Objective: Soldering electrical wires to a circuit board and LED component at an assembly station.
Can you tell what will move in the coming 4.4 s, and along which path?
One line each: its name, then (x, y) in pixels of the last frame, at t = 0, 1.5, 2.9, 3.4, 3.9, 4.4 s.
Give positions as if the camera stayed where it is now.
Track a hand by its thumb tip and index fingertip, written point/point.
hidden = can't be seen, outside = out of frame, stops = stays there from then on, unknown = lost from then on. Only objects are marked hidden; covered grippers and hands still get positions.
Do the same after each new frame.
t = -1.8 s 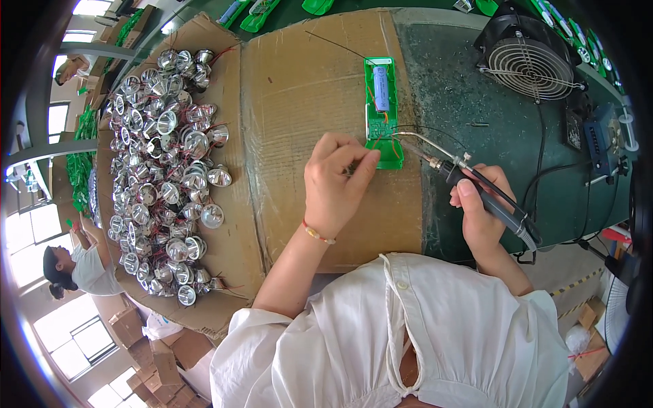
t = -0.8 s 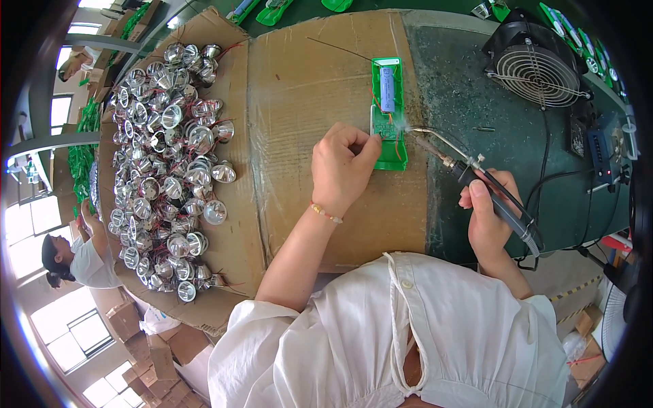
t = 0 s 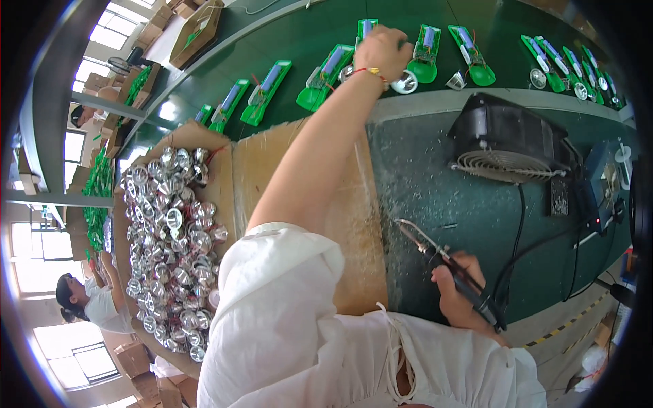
soldering iron with solder feed tube: (459, 279) (450, 278) (407, 296) (417, 299) (417, 304) (413, 298)
silver LED reflector cup with wires: hidden (269, 241) hidden hidden hidden (290, 280)
left hand: (404, 46)/(399, 40) (256, 207)/(257, 202) (322, 257)/(318, 256) (318, 256)/(313, 256) (325, 279)/(321, 273) (305, 270)/(298, 269)
right hand: (438, 268)/(448, 262) (436, 266)/(441, 260) (387, 284)/(396, 278) (400, 290)/(407, 282) (402, 295)/(409, 286) (395, 289)/(403, 282)

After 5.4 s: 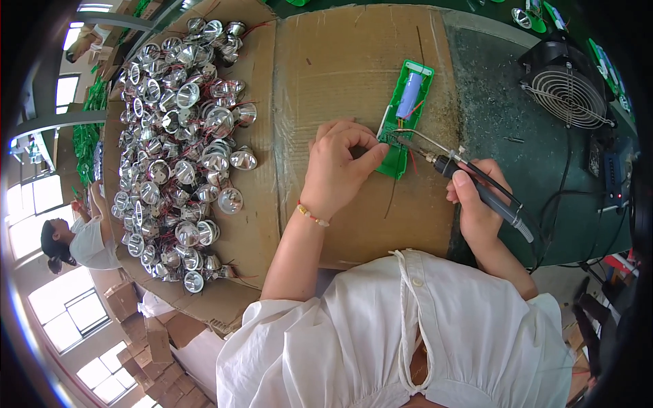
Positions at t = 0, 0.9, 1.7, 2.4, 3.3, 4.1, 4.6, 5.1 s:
soldering iron with solder feed tube: (473, 186) (482, 186) (522, 192) (518, 196) (521, 199) (485, 224) (479, 219) (490, 218)
green housing with battery and circuit board: (403, 118) (403, 118) (435, 65) outside stops
green housing with battery and circuit board: outside outside outside outside (400, 134) stops
silver LED reflector cup with wires: (338, 175) (338, 175) (416, 133) (507, 14) stops
silver LED reflector cup with wires: hidden hidden hidden hidden (355, 147) (380, 214) (384, 212) (383, 209)
silver LED reflector cup with wires: hidden hidden hidden hidden (333, 151) (307, 159) stops
left hand: (382, 146)/(372, 148) (380, 146)/(372, 146) (398, 94)/(394, 100) (395, 21)/outside (321, 119)/(317, 123) (389, 171)/(384, 172) (393, 167)/(387, 168) (394, 165)/(386, 166)
right hand: (458, 170)/(461, 169) (469, 170)/(469, 166) (513, 175)/(513, 173) (502, 180)/(506, 177) (513, 178)/(511, 173) (464, 213)/(472, 202) (459, 208)/(468, 203) (474, 207)/(482, 198)

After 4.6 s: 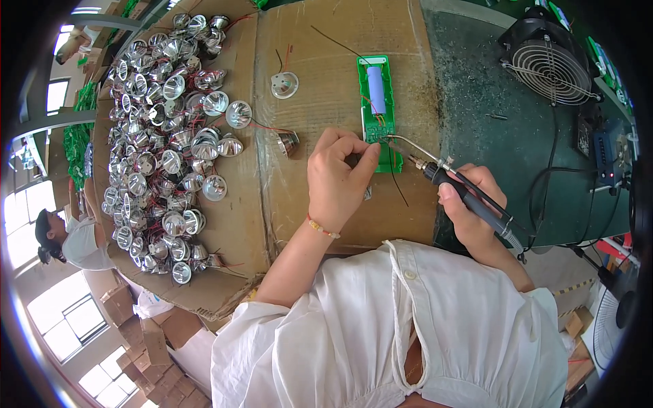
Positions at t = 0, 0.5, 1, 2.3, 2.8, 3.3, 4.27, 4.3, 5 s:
soldering iron with solder feed tube: (464, 195) (475, 193) (480, 193) (477, 186) (503, 176) (501, 183) (508, 190) (507, 191) (468, 205)
green housing with battery and circuit board: (380, 113) (380, 113) (380, 113) (380, 113) (420, 32) outside outside outside hidden
green housing with battery and circuit board: outside outside outside outside outside outside (393, 128) stops
silver LED reflector cup with wires: (365, 191) (364, 187) (364, 187) (364, 187) (397, 76) outside outside outside hidden
silver LED reflector cup with wires: (284, 85) (284, 85) (284, 85) (284, 85) (284, 85) (302, 97) (338, 124) (345, 142) hidden
left hand: (374, 146)/(368, 148) (374, 144)/(367, 147) (364, 155)/(355, 161) (371, 140)/(363, 148) (399, 49)/(391, 54) outside (346, 84)/(344, 82) (350, 100)/(348, 98) (373, 156)/(365, 162)
right hand: (443, 184)/(452, 179) (458, 182)/(466, 173) (463, 183)/(467, 175) (461, 175)/(464, 166) (486, 158)/(491, 154) (478, 163)/(485, 160) (497, 168)/(497, 166) (495, 172)/(496, 168) (448, 191)/(457, 186)

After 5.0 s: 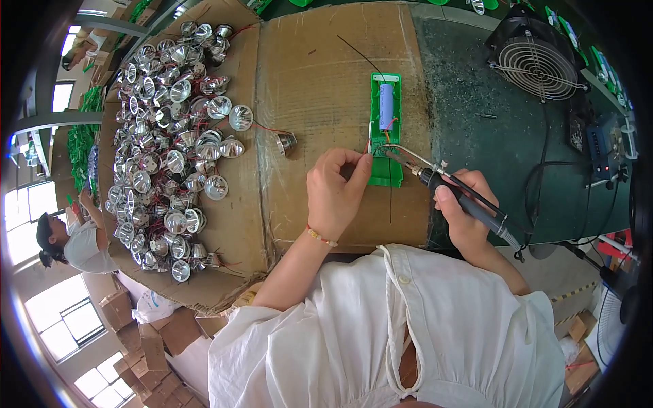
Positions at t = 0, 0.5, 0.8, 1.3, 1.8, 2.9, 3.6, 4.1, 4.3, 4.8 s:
soldering iron with solder feed tube: (459, 200) (461, 198) (467, 199) (472, 201) (472, 201) (472, 202) (480, 204) (483, 208) (480, 209) (463, 195)
left hand: (366, 157)/(359, 163) (366, 156)/(360, 162) (366, 156)/(360, 163) (365, 154)/(360, 161) (365, 153)/(358, 161) (378, 167)/(370, 171) (377, 165)/(369, 170) (379, 184)/(377, 172) (380, 179)/(374, 174) (377, 159)/(366, 164)
right hand: (439, 187)/(448, 183) (442, 186)/(448, 182) (447, 186)/(453, 180) (454, 188)/(459, 182) (455, 190)/(459, 183) (454, 189)/(458, 184) (465, 191)/(469, 185) (468, 194)/(473, 189) (464, 196)/(469, 191) (442, 185)/(450, 180)

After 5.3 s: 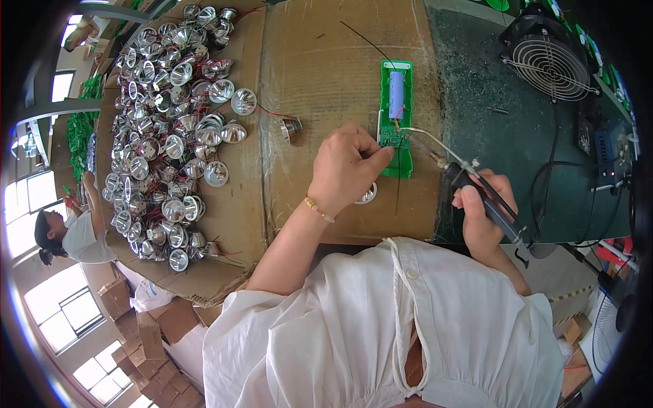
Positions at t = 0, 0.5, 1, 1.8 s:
soldering iron with solder feed tube: (486, 200) (540, 201) (574, 211) (483, 197)
right hand: (461, 186)/(469, 180) (536, 187)/(541, 184) (573, 195)/(577, 190) (467, 186)/(474, 178)

